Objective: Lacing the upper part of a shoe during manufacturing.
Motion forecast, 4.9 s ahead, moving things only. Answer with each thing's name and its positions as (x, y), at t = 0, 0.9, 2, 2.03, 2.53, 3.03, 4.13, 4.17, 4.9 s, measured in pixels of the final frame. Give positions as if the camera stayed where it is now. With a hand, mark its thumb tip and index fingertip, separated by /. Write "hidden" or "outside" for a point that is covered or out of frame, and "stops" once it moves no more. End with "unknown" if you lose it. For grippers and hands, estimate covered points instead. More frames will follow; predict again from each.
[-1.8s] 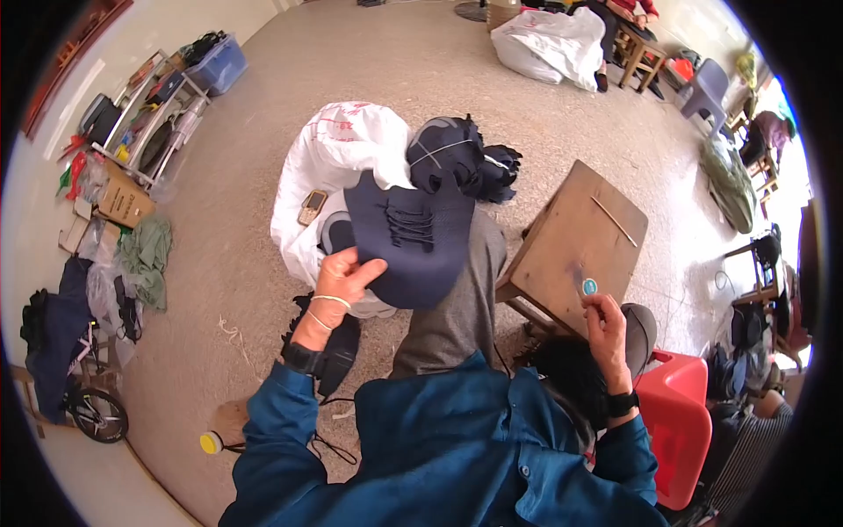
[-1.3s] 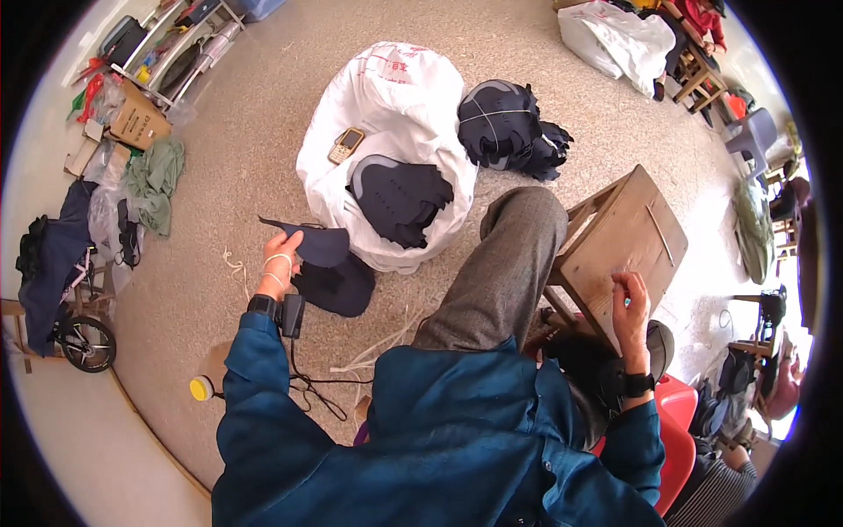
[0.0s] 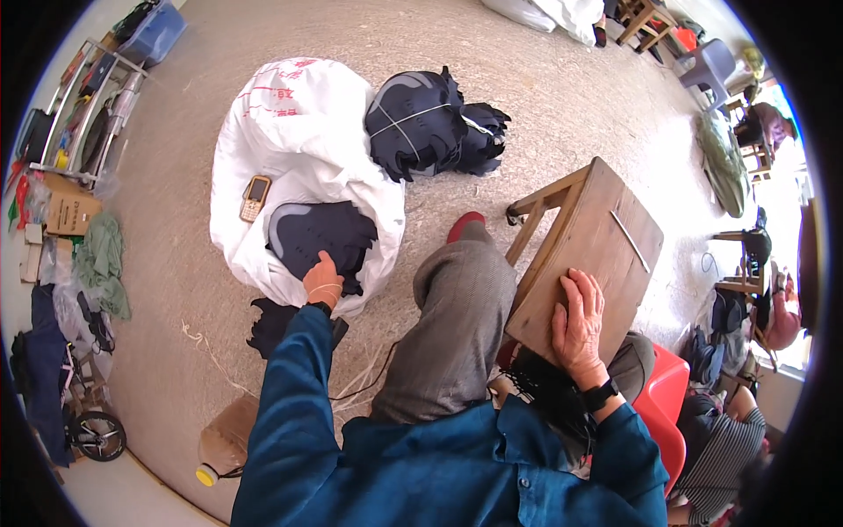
unlaced navy shoe upper: (321, 238) (641, 399) (590, 305) (593, 308) (605, 310) stops
left hand: (341, 277)/(324, 259) (443, 266)/(482, 232) (555, 319)/(564, 282) (560, 318)/(568, 283) (535, 315)/(528, 313) (533, 292)/(528, 291) (553, 392)/(548, 396) (553, 399)/(547, 403) (563, 418)/(566, 411)
right hand: (562, 308)/(567, 278) (560, 306)/(590, 264) (592, 365)/(594, 366) (598, 369)/(600, 368) unknown

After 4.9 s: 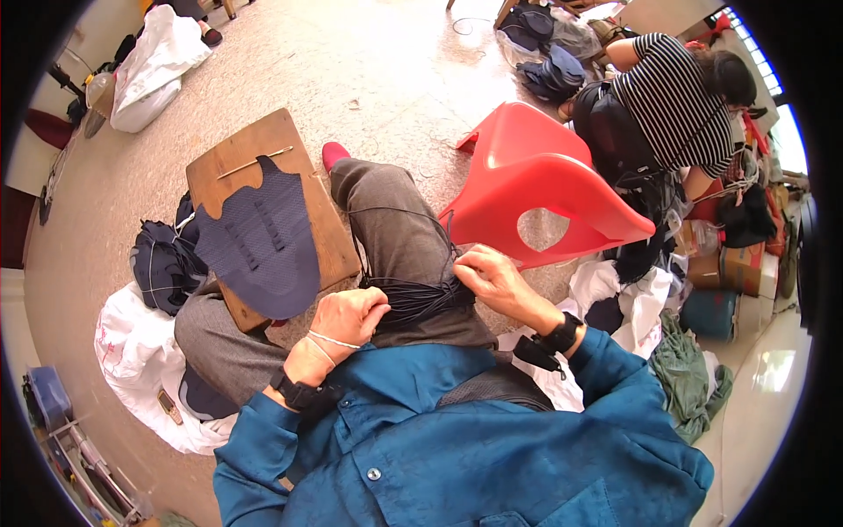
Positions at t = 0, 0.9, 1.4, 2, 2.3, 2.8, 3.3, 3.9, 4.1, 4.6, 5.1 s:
unlaced navy shoe upper: (261, 244) (261, 244) (261, 244) (261, 244) (261, 244) (261, 244) (261, 244) (261, 244) (261, 244) (262, 242) (145, 265)
black shoelace: (419, 285) (379, 271) (307, 264) (254, 279) (332, 276) (355, 291) (292, 358) (292, 296) (304, 271) (409, 255) (458, 208)
left hand: (387, 310)/(381, 303) (305, 225)/(329, 252) (125, 273)/(160, 288) (175, 352)/(183, 364) (315, 295)/(301, 275) (306, 345)/(303, 362) (276, 306)/(292, 317) (178, 329)/(198, 342) (184, 321)/(196, 333) (292, 312)/(280, 272) (131, 282)/(144, 285)
right hand: (460, 273)/(459, 269) (431, 297)/(426, 298) (457, 242)/(441, 247) (335, 218)/(334, 209) (341, 258)/(331, 254) (421, 223)/(412, 223) (351, 286)/(324, 236) (420, 247)/(424, 265) (508, 172)/(497, 183) (508, 159)/(504, 181) (541, 150)/(535, 167)

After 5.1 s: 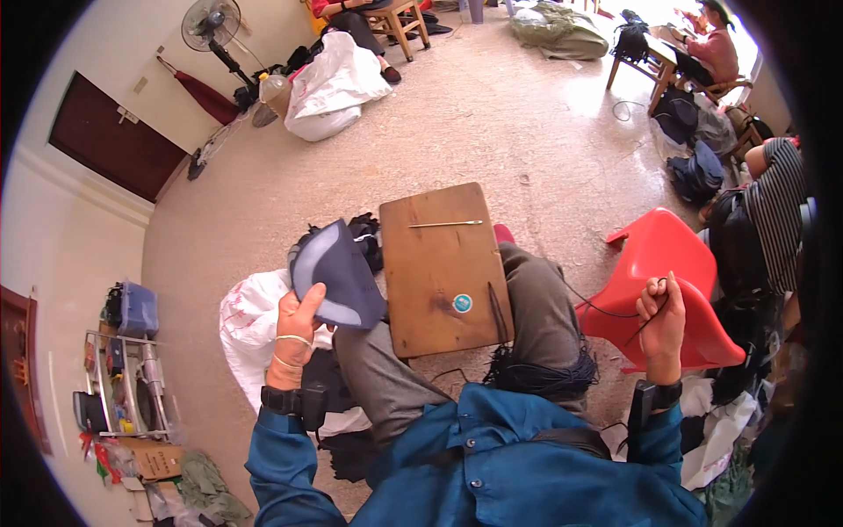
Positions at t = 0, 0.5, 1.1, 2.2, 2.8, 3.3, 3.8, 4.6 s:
unlaced navy shoe upper: (337, 277) (339, 341) (321, 338) (434, 285) stops
black shoelace: (599, 310) (554, 357) (537, 353) (512, 346) (513, 359) (492, 352) (477, 361) (464, 363)
left hand: (320, 285)/(330, 292) (280, 340)/(290, 334) (272, 327)/(282, 317) (458, 358)/(453, 327) (486, 392)/(484, 399) (448, 351)/(458, 336) (448, 346)/(449, 326) (438, 334)/(440, 320)
right hand: (672, 273)/(664, 289) (559, 305)/(555, 331) (543, 313)/(540, 335) (523, 344)/(525, 338) (537, 332)/(536, 357) (514, 327)/(505, 322) (472, 342)/(470, 340) (462, 346)/(464, 350)

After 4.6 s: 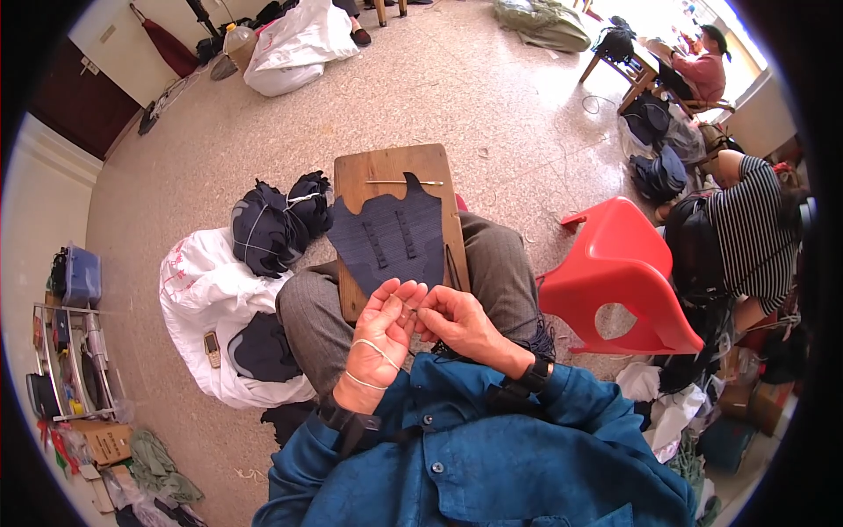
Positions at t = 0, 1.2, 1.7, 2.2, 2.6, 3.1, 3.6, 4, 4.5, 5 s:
black shoelace: (421, 329) (420, 328) (424, 327) (426, 326) (424, 317) (426, 298) (440, 306) (477, 311) (444, 298) (457, 328)
metal lacing needle: hidden hidden hidden (421, 309) (419, 305) (423, 292) (447, 261) (565, 261) (570, 259) (563, 264)
left hand: (394, 297)/(396, 282) (400, 298)/(403, 286) (399, 298)/(403, 286) (402, 301)/(406, 290) (409, 300)/(413, 290) (397, 293)/(404, 283) (420, 284)/(433, 300) (383, 292)/(399, 303) (309, 270)/(325, 276) (331, 300)/(343, 307)
right hand: (420, 311)/(421, 315) (420, 306)/(422, 312) (425, 307)/(424, 311) (428, 311)/(425, 312) (425, 305)/(424, 308) (433, 297)/(432, 301) (456, 276)/(446, 282) (571, 268)/(563, 271) (575, 268)/(573, 270) (571, 269)/(571, 268)

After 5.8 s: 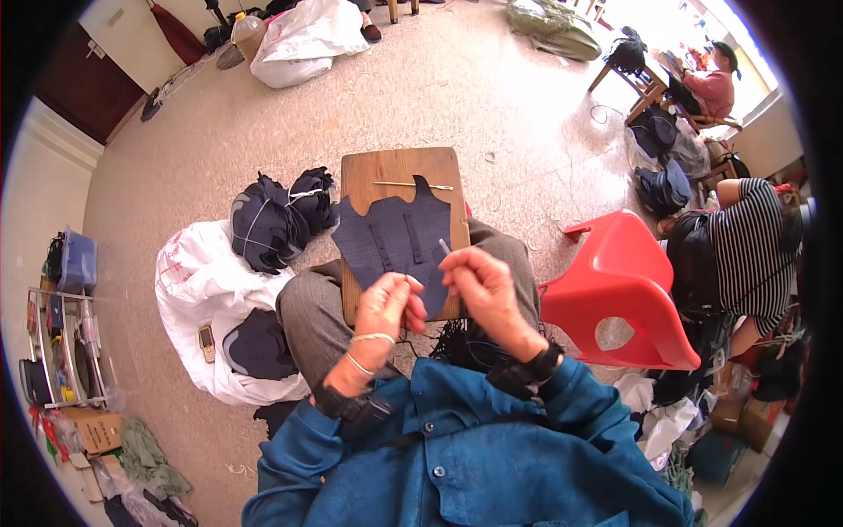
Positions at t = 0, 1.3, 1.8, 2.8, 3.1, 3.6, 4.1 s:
black shoelace: (432, 332) (462, 352) (418, 348) stops
metal lacing needle: (445, 248) (517, 284) (422, 297) stops
metal lacing needle: (408, 279) hidden (393, 306) (404, 316) stops
left hand: (406, 281)/(419, 289) (411, 392)/(416, 391) (392, 309)/(398, 305) (401, 319)/(405, 316) stops
right hand: (454, 266)/(443, 264) (522, 294)/(517, 303) (424, 325)/(422, 325) stops

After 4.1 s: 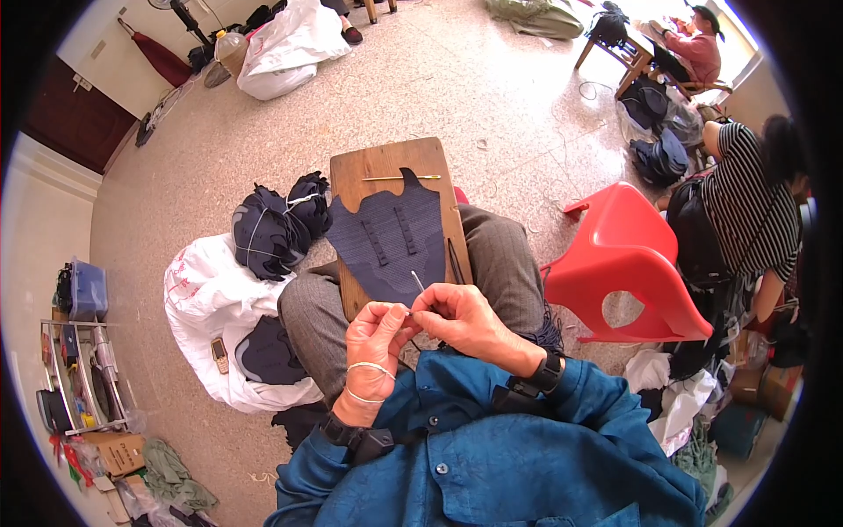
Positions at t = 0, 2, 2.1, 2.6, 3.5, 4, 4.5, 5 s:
black shoelace: (415, 343) (414, 337) (414, 337) (416, 339) (413, 314) (399, 225) (400, 257) (467, 228)
metal lacing needle: (418, 282) (417, 284) (417, 284) (418, 288) hidden hidden (427, 227) (392, 254)
metal lacing needle: (400, 310) (398, 306) (398, 306) (400, 308) (321, 280) (326, 224) hidden hidden
left hand: (395, 308)/(397, 308) (394, 307)/(400, 303) (395, 308)/(401, 303) (399, 309)/(403, 306) (321, 279)/(330, 281) (321, 239)/(322, 240) (371, 269)/(370, 263) (372, 265)/(371, 262)
right hand: (414, 315)/(415, 317) (416, 315)/(412, 316) (415, 314)/(412, 316) (417, 316)/(414, 319) (491, 234)/(472, 248) (474, 164)/(462, 158) (442, 227)/(441, 223) (407, 253)/(407, 248)

